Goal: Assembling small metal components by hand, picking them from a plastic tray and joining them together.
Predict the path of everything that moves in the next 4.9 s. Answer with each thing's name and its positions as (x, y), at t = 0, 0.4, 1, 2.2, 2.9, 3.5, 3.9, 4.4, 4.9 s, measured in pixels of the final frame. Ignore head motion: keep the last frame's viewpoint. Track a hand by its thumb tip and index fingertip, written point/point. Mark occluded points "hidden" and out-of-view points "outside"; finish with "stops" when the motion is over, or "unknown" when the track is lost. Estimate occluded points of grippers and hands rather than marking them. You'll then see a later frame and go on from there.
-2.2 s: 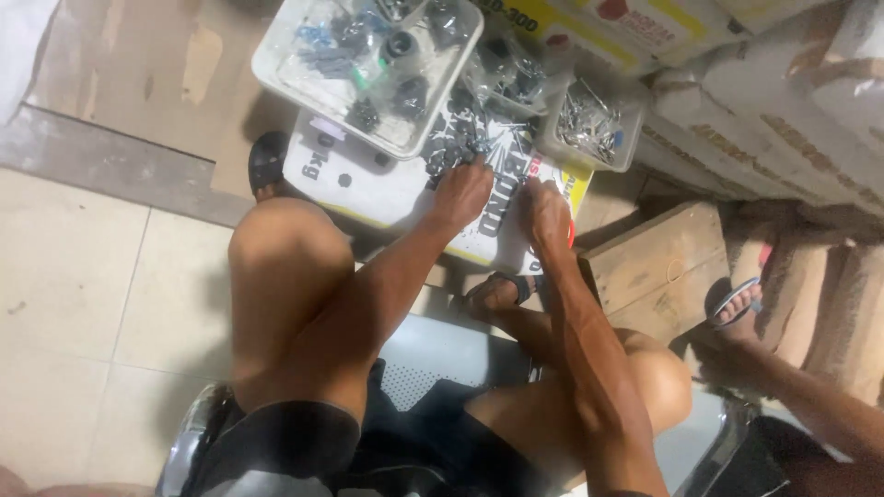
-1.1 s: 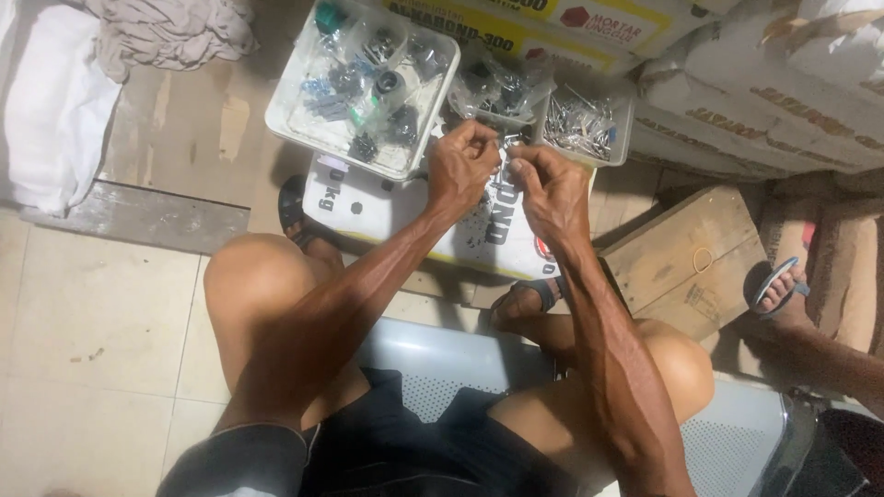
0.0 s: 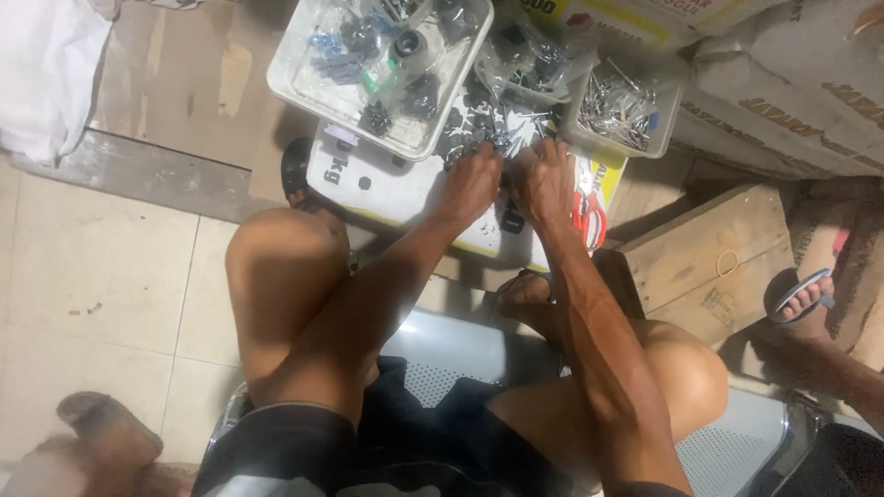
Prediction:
small silver metal pin: hidden (533, 114) (558, 103) (557, 122) hidden hidden hidden hidden hidden
small silver metal pin: hidden hidden hidden hidden hidden (530, 117) (534, 128) (535, 137) hidden
left hand: (493, 168)/(494, 172) (529, 126)/(524, 113) (554, 91)/(557, 79) (553, 119)/(557, 123) (493, 188)/(494, 190) (512, 119)/(518, 107) (520, 117)/(529, 109) (524, 137)/(534, 130) (489, 163)/(491, 155)
right hand: (517, 173)/(524, 169) (575, 135)/(573, 118) (594, 125)/(587, 118) (563, 121)/(562, 117) (535, 176)/(531, 170) (553, 145)/(551, 128) (548, 141)/(545, 128) (541, 147)/(542, 134) (526, 169)/(525, 158)

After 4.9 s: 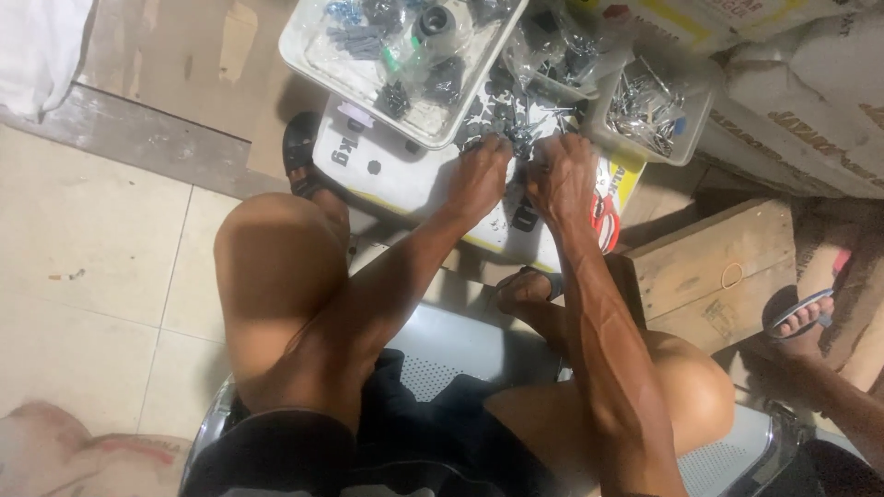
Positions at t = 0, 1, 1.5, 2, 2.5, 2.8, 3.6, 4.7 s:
small silver metal pin: hidden (572, 132) (586, 129) (591, 131) hidden hidden hidden hidden
small silver metal pin: hidden hidden hidden hidden hidden hidden (599, 96) (608, 115)
left hand: (503, 159)/(505, 151) (565, 103)/(569, 104) (571, 102)/(579, 100) (582, 125)/(588, 128) (487, 160)/(490, 156) (489, 165)/(495, 166) (596, 88)/(594, 77) (593, 118)/(616, 115)
right hand: (539, 167)/(539, 156) (655, 161)/(659, 159) (606, 150)/(606, 136) (590, 134)/(595, 136) (538, 162)/(541, 154) (514, 161)/(517, 153) (653, 152)/(661, 122) (622, 108)/(618, 107)

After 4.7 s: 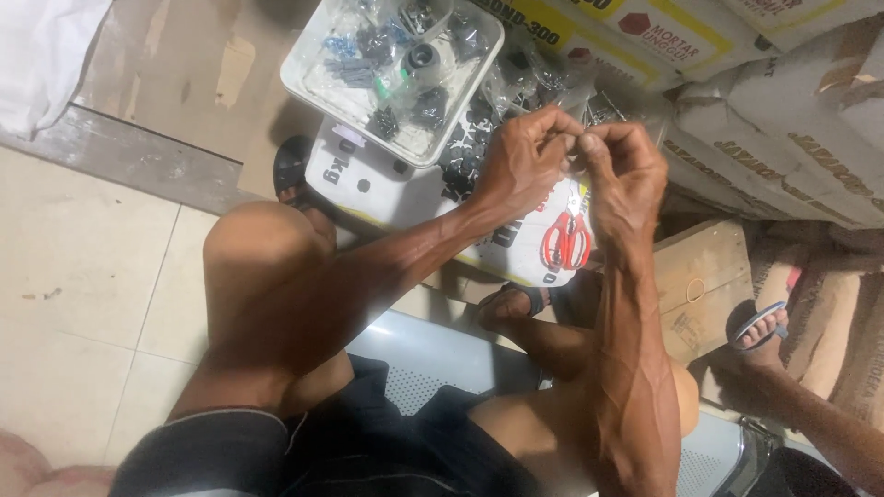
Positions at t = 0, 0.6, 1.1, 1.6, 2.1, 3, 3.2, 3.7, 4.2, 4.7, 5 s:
small silver metal pin: hidden hidden hidden (530, 163) (564, 135) (543, 143) hidden hidden hidden hidden hidden
small silver metal pin: hidden hidden hidden hidden hidden hidden hidden hidden (530, 156) (598, 164) (591, 165)
left hand: (565, 140)/(583, 138) (486, 180)/(488, 178) (479, 173)/(481, 166) (538, 169)/(542, 168) (551, 126)/(550, 113) (530, 149)/(535, 139) (484, 179)/(486, 178) (500, 160)/(495, 165) (518, 158)/(523, 154) (492, 175)/(494, 174) (523, 167)/(521, 169)
right hand: (588, 132)/(585, 131) (519, 173)/(524, 169) (503, 177)/(509, 167) (590, 166)/(589, 152) (591, 161)/(589, 145) (561, 152)/(564, 145) (535, 195)/(545, 176) (525, 178)/(535, 176) (532, 162)/(530, 150) (605, 169)/(600, 160) (595, 174)/(592, 158)

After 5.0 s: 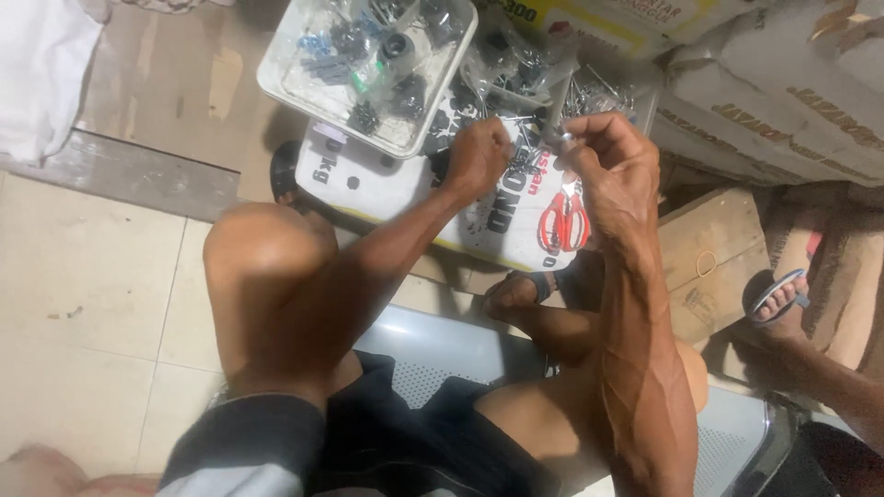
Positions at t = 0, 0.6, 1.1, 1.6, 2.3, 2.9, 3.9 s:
small silver metal pin: (566, 137) (532, 116) (536, 116) (508, 132) hidden hidden hidden
left hand: (510, 149)/(508, 151) (512, 96)/(509, 86) (527, 99)/(533, 98) (504, 145)/(512, 136) (454, 155)/(460, 142) (460, 154)/(464, 157) (517, 96)/(523, 82)
right hand: (572, 146)/(567, 129) (544, 120)/(542, 110) (541, 124)/(544, 121) (521, 138)/(524, 134) (479, 154)/(483, 140) (503, 148)/(506, 143) (557, 104)/(550, 99)

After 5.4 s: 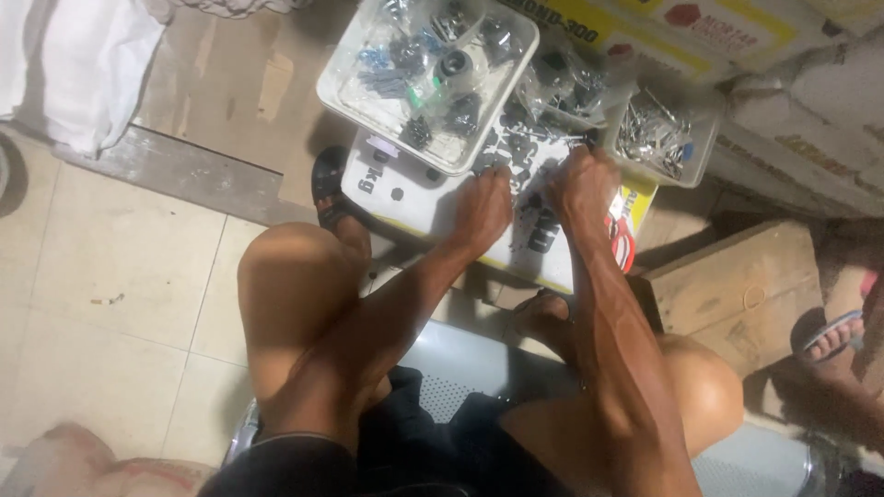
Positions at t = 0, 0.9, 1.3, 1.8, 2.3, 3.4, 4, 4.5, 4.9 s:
small silver metal pin: hidden hidden (623, 157) (595, 147) (595, 147) hidden hidden hidden hidden
left hand: (500, 191)/(502, 185) (507, 184)/(513, 181) (589, 163)/(595, 142) (580, 135)/(585, 121) (581, 136)/(599, 140) (571, 121)/(572, 122) (570, 158)/(573, 147) (481, 203)/(486, 196) (510, 196)/(513, 197)
right hand: (554, 184)/(569, 171) (556, 155)/(554, 153) (640, 182)/(630, 162) (614, 169)/(604, 150) (605, 155)/(603, 146) (547, 140)/(549, 153) (546, 139)/(552, 142) (604, 198)/(603, 196) (611, 189)/(606, 190)

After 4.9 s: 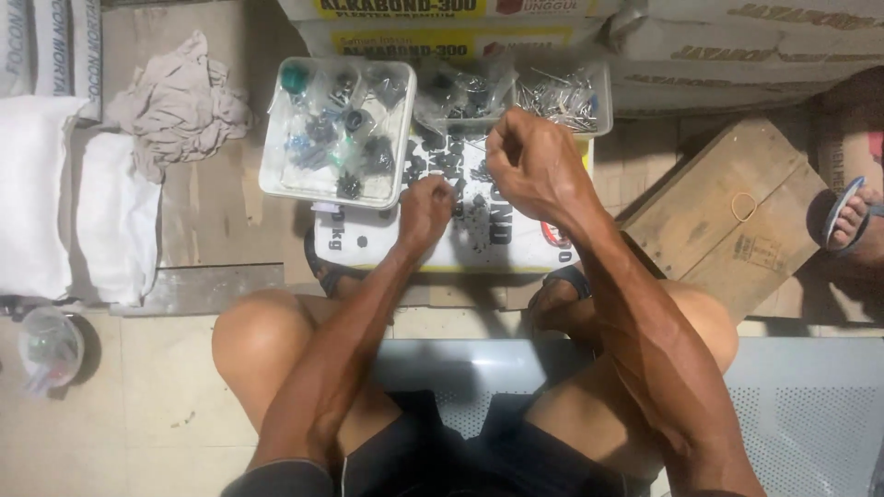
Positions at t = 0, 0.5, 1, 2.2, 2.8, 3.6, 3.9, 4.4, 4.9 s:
small silver metal pin: hidden hidden hidden hidden hidden hidden (494, 115) (465, 107) (471, 121)
left hand: (451, 200)/(453, 200) (440, 130)/(436, 120) (461, 132)/(464, 119) (459, 192)/(460, 190) (446, 216)/(441, 212) (459, 197)/(457, 189) (461, 145)/(463, 129) (457, 115)/(461, 101) (443, 101)/(458, 119)
right hand: (495, 158)/(493, 160) (482, 145)/(470, 146) (496, 141)/(482, 144) (465, 162)/(468, 154) (506, 144)/(510, 140) (515, 133)/(500, 118) (499, 119)/(491, 96) (479, 104)/(479, 97) (483, 108)/(484, 101)

